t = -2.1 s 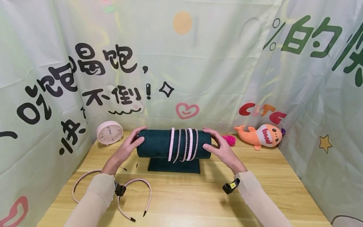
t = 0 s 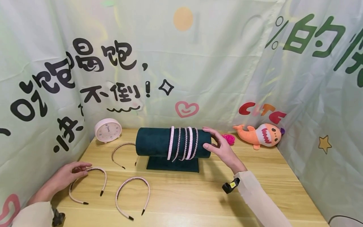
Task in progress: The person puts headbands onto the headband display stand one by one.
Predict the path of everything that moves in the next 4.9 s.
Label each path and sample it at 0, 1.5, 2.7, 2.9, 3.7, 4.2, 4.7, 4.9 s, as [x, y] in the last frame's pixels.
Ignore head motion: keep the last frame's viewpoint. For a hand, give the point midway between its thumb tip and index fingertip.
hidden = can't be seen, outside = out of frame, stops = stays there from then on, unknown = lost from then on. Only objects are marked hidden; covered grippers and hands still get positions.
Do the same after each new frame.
pink wrapped headband: [89, 170] [81, 169] [91, 149] [96, 145] [122, 139] [130, 139] [134, 139] [137, 139]
left hand: [91, 170] [86, 170] [94, 144] [99, 140] [127, 131] [134, 130] [140, 130] [141, 130]

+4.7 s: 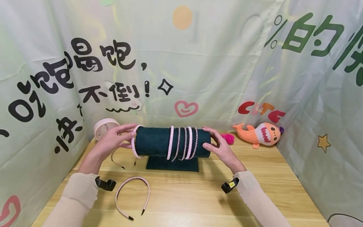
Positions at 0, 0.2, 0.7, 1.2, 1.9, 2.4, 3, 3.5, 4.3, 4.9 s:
pink wrapped headband: [133, 139] [136, 139] [136, 139] [137, 139] [148, 139] [155, 140] stops
left hand: [139, 130] [141, 130] [141, 130] [141, 134] [152, 133] [160, 132] [163, 131] [144, 126] [129, 154] [132, 172]

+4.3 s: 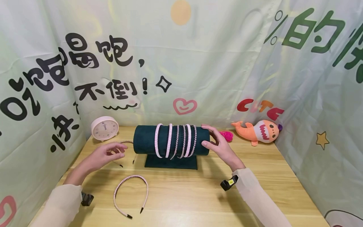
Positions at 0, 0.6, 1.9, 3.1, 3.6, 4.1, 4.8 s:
pink wrapped headband: [130, 177] [130, 177] [128, 175] [113, 167] [104, 163] [102, 153] [116, 138]
left hand: [127, 152] [131, 170] [133, 177] [117, 168] [110, 162] [108, 149] [121, 131]

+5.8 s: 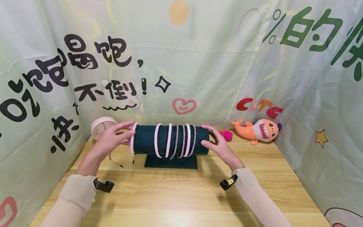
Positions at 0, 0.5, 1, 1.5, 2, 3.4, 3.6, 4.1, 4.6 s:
pink wrapped headband: [132, 137] [132, 137] [135, 138] [135, 138] [139, 138] [151, 138] stops
left hand: [137, 127] [137, 127] [138, 128] [138, 131] [142, 131] [155, 131] [155, 131] [148, 129] [126, 129]

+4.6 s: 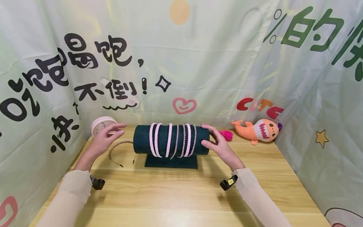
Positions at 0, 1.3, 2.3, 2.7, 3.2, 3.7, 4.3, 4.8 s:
thin pink-brown braided headband: [119, 143] [119, 143] [111, 146] [107, 150] [102, 157] [99, 158] [96, 152] [102, 143]
left hand: [126, 129] [116, 149] [110, 148] [107, 152] [107, 158] [104, 158] [100, 151] [106, 141]

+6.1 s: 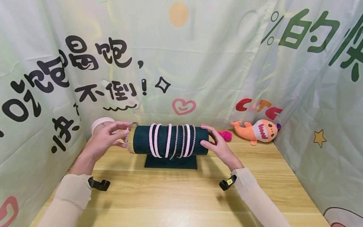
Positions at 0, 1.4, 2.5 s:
thin pink-brown braided headband: [128, 136] [134, 139] [145, 139]
left hand: [131, 129] [138, 131] [149, 131]

